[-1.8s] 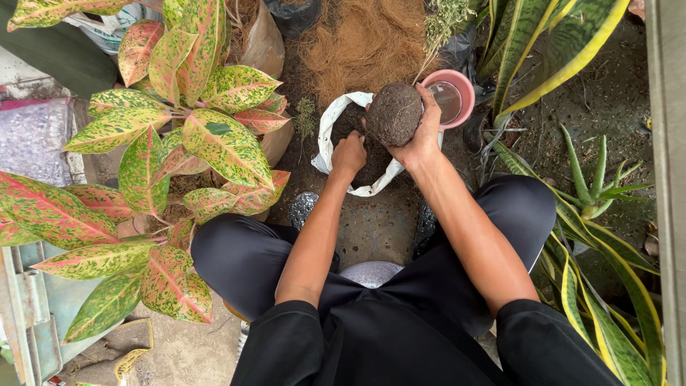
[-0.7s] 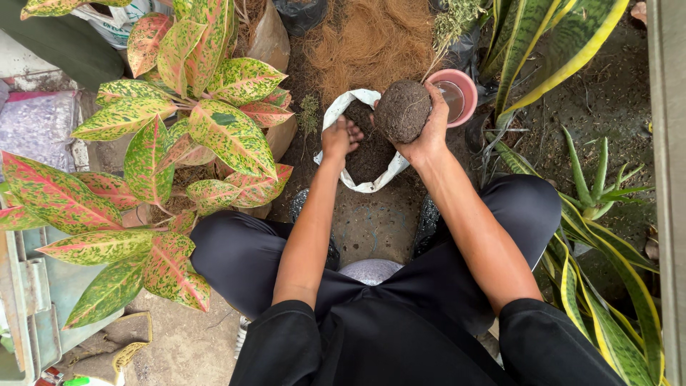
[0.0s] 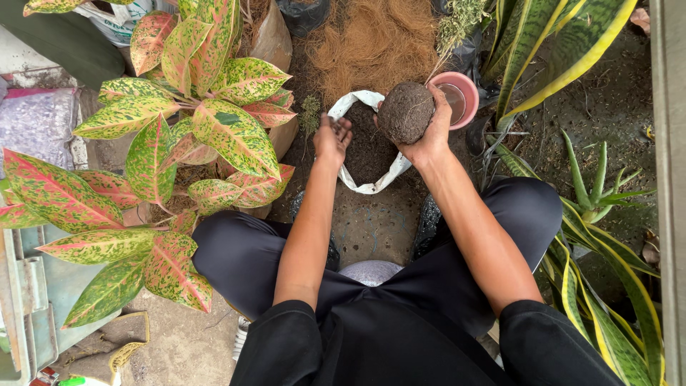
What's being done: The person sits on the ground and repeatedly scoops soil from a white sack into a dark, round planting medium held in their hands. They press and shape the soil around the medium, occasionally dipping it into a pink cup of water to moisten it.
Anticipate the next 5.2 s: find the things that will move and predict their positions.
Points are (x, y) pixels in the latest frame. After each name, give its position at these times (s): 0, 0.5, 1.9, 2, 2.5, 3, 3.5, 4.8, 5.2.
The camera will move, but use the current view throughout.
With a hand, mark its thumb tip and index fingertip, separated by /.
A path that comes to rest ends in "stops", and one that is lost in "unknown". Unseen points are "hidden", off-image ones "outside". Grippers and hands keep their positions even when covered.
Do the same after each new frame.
dark soil ball with small plant: (407, 113) (405, 114) (405, 114) (406, 116) (403, 124) (396, 138) (386, 147) (384, 154) (393, 147)
left hand: (325, 115)/(338, 120) (397, 158)/(369, 126) (364, 135)/(370, 143) (359, 135)/(367, 142) (358, 132)/(370, 131) (333, 130)/(353, 122) (337, 129)/(357, 121) (368, 122)/(366, 107) (388, 126)/(390, 118)
right hand: (432, 84)/(401, 88) (430, 86)/(399, 88) (431, 86)/(399, 89) (430, 87)/(399, 89) (427, 97)/(397, 100) (419, 113)/(392, 116) (408, 124)/(381, 127) (401, 125)/(371, 128) (400, 121)/(377, 123)

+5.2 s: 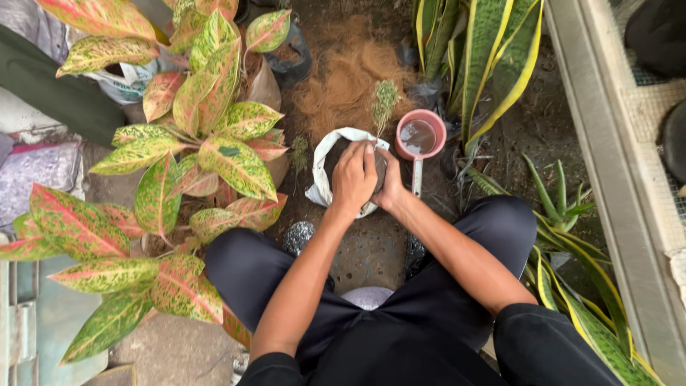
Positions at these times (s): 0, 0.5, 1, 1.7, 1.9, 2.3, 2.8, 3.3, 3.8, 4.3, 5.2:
left hand: (370, 148)/(371, 142) (367, 149)/(369, 137) (368, 148)/(370, 139) (369, 143)/(370, 132) (371, 140)/(368, 125) (371, 140)/(370, 125) (374, 145)/(378, 136) (378, 146)/(382, 136) (338, 130)/(354, 128) (347, 133)/(359, 129) (372, 151)/(349, 117)

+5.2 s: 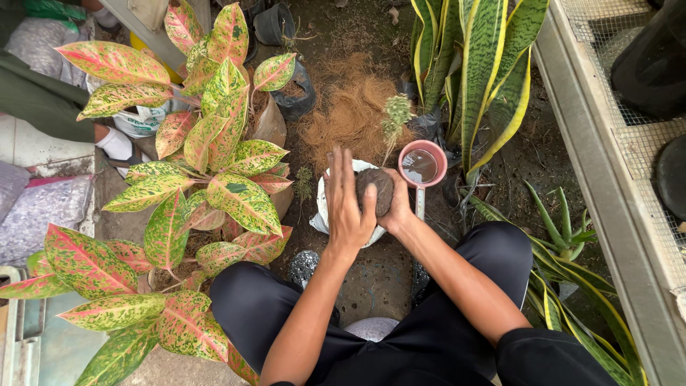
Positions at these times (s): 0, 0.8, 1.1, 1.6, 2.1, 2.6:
left hand: (372, 186)/(349, 153) (383, 190)/(362, 160) (385, 192)/(364, 159) (378, 192)/(364, 155) (358, 179)/(358, 155) (353, 175)/(356, 156)

